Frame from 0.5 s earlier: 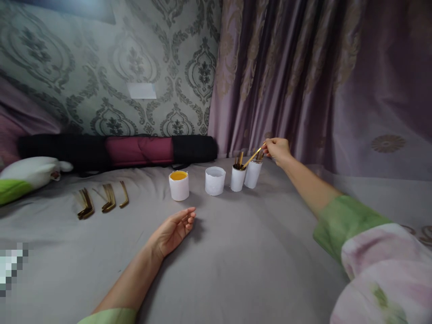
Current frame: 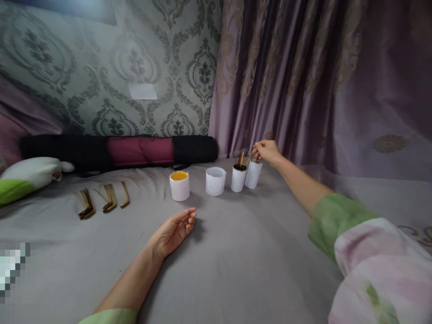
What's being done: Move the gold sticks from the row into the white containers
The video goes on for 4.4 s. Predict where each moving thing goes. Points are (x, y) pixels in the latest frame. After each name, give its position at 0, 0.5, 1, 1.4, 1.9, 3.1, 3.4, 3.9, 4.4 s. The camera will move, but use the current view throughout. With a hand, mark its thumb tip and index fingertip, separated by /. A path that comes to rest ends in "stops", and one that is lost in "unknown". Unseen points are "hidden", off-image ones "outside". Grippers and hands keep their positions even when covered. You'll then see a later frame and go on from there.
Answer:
right hand: (254, 143)/(253, 148) (248, 148)/(246, 153) (245, 152)/(244, 157) (244, 153)/(244, 157) (244, 155)/(244, 160) (244, 155)/(244, 160) (246, 152)/(245, 157) (251, 145)/(248, 151) (251, 145)/(249, 154)

